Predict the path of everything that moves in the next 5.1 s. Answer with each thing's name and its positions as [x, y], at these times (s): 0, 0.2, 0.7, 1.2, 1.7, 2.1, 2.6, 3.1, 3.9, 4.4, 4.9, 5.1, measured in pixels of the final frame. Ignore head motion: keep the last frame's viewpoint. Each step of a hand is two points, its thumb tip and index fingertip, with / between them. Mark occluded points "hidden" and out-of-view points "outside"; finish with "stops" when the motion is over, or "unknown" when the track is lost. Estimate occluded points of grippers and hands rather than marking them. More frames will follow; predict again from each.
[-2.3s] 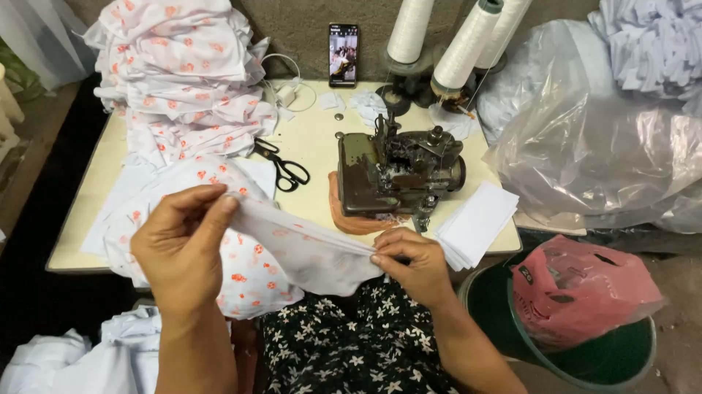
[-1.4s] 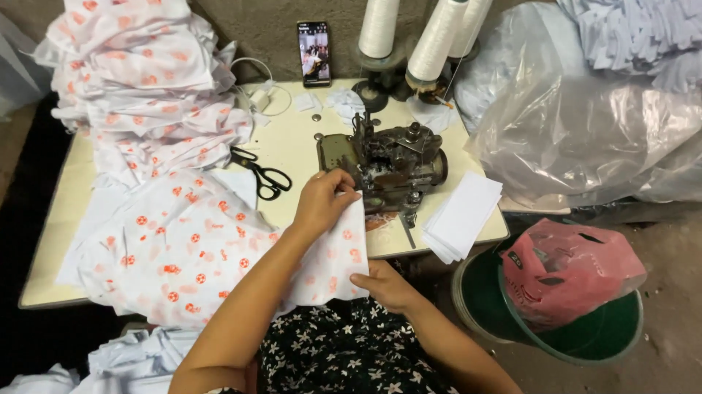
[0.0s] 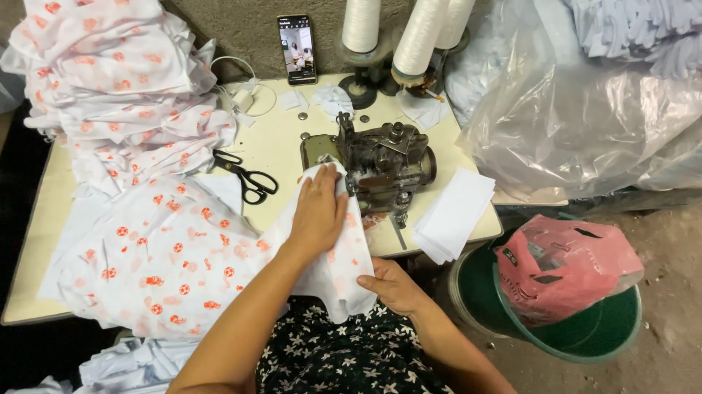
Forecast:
white fabric piece with orange print: [332, 250] [335, 243] [324, 228] [316, 214] [286, 229] [345, 257] [329, 251] [211, 279] [227, 270] [215, 281] [324, 255] [329, 262]
left hand: [347, 196]/[339, 177] [343, 179]/[340, 160] [328, 142]/[322, 129] [298, 120]/[295, 121] [227, 184]/[227, 185] [267, 248]/[266, 241] [191, 207]/[182, 210] [33, 212]/[69, 232] [212, 216]/[207, 212] [198, 236]/[197, 238] [352, 200]/[346, 185] [349, 209]/[348, 206]
right hand: [355, 275]/[346, 271] [356, 275]/[347, 270] [356, 273]/[347, 269] [342, 262]/[328, 254] [319, 239]/[308, 234] [416, 239]/[414, 237] [426, 239]/[432, 238] [274, 393]/[250, 374] [257, 281]/[251, 266] [266, 290]/[272, 284] [340, 269]/[334, 267] [343, 275]/[336, 275]

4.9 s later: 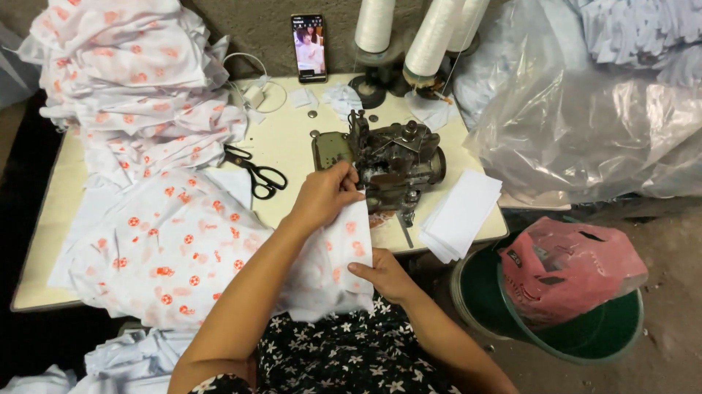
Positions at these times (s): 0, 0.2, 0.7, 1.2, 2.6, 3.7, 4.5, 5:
white fabric piece with orange print: [332, 252] [337, 260] [315, 246] [341, 249] [324, 209] [370, 252] [376, 320] [377, 312]
left hand: [361, 199]/[356, 183] [359, 208]/[358, 204] [383, 221]/[367, 192] [350, 189]/[349, 171] [307, 116]/[304, 120] [323, 256]/[318, 252] [324, 271]/[305, 244] [310, 267]/[299, 240]
right hand: [348, 266]/[341, 265] [350, 273]/[343, 273] [367, 266]/[356, 253] [365, 265]/[353, 255] [358, 259]/[345, 242] [432, 275]/[430, 288] [346, 258]/[343, 258] [361, 247]/[358, 246]

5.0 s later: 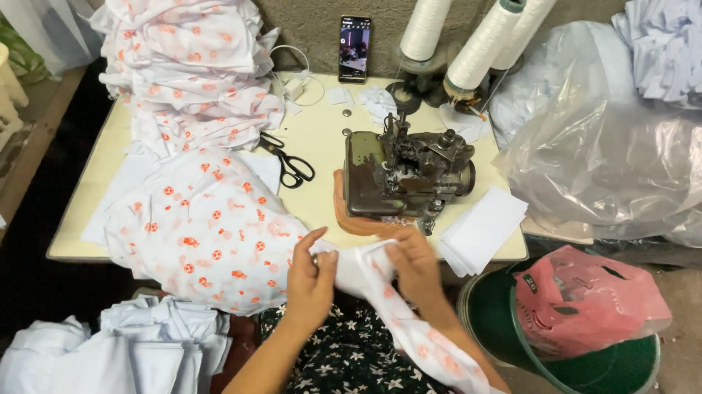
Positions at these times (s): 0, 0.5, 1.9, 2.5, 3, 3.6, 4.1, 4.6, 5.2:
white fabric piece with orange print: [393, 312] [312, 257] [338, 206] [332, 201] [354, 190] [340, 227] [350, 207] [351, 197] [339, 195]
left hand: [334, 258]/[325, 231] [343, 213]/[350, 208] [389, 213]/[392, 201] [390, 212]/[394, 200] [368, 229]/[369, 201] [319, 213]/[313, 205] [384, 207]/[387, 195] [389, 216]/[389, 210] [388, 208]/[393, 194]
right hand: [386, 246]/[383, 246] [365, 307]/[352, 279] [375, 236]/[376, 237] [373, 235]/[378, 237] [374, 231]/[381, 232] [372, 233]/[373, 227] [376, 248]/[377, 247] [373, 255]/[369, 246] [375, 246]/[367, 235]

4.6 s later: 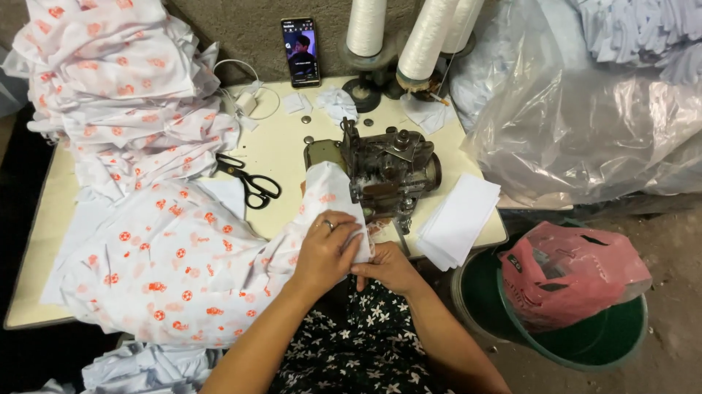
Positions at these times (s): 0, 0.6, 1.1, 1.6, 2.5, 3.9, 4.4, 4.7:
white fabric piece with orange print: [318, 217] [305, 218] [302, 219] [303, 221] [302, 221] [307, 220] [312, 231] [318, 253]
left hand: [359, 233]/[358, 227] [357, 225]/[359, 209] [356, 225]/[359, 213] [356, 230]/[360, 220] [357, 227]/[359, 214] [361, 227]/[361, 216] [323, 197]/[327, 178] [348, 245]/[343, 230]
right hand: [352, 271]/[346, 262] [352, 263]/[342, 253] [351, 255]/[343, 252] [351, 257]/[344, 253] [353, 262]/[347, 259] [354, 270]/[348, 263] [335, 255]/[329, 236] [358, 240]/[350, 239]

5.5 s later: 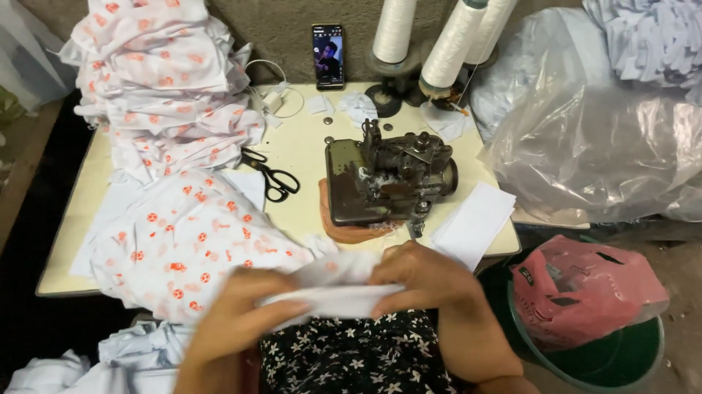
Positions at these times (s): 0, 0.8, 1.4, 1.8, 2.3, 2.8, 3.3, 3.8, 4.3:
white fabric piece with orange print: [329, 285] [230, 233] [244, 225] [237, 232] [250, 251] [230, 265] [293, 231] [292, 240] [299, 246]
left hand: [306, 308]/[305, 306] [281, 236]/[266, 229] [310, 252]/[312, 253] [301, 260]/[295, 255] [229, 236]/[232, 230] [156, 287]/[156, 267] [289, 159]/[296, 157] [365, 206]/[356, 203] [376, 231]/[370, 205]
right hand: [374, 316]/[369, 304] [365, 301]/[331, 277] [329, 268]/[327, 262] [305, 265]/[304, 260] [311, 270]/[308, 245] [311, 247]/[292, 246] [375, 296]/[351, 272] [351, 267]/[346, 255] [359, 271]/[355, 267]

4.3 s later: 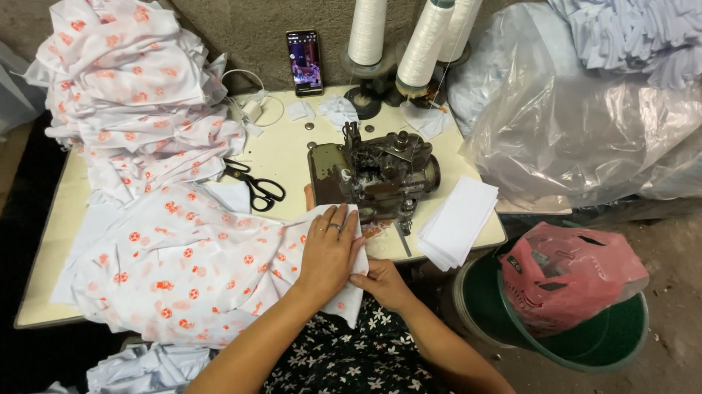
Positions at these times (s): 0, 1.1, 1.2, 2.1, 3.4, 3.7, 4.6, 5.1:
white fabric piece with orange print: [287, 257] [306, 260] [306, 261] [294, 246] [299, 252] stops
plain white fabric strip: [457, 222] [457, 222] [457, 222] [457, 222] [461, 216] [463, 219] [412, 258] [471, 253]
left hand: [364, 236]/[356, 211] [346, 199]/[340, 198] [345, 203]/[341, 203] [381, 242]/[375, 219] [428, 246]/[438, 238] [449, 262]/[442, 223] [383, 284]/[382, 288] [409, 285]/[412, 279]
right hand: [350, 278]/[346, 274] [352, 281]/[347, 273] [354, 289]/[346, 275] [431, 252]/[430, 250] [509, 204]/[521, 197] [497, 216]/[489, 213] [451, 205]/[453, 191] [579, 183]/[567, 179]

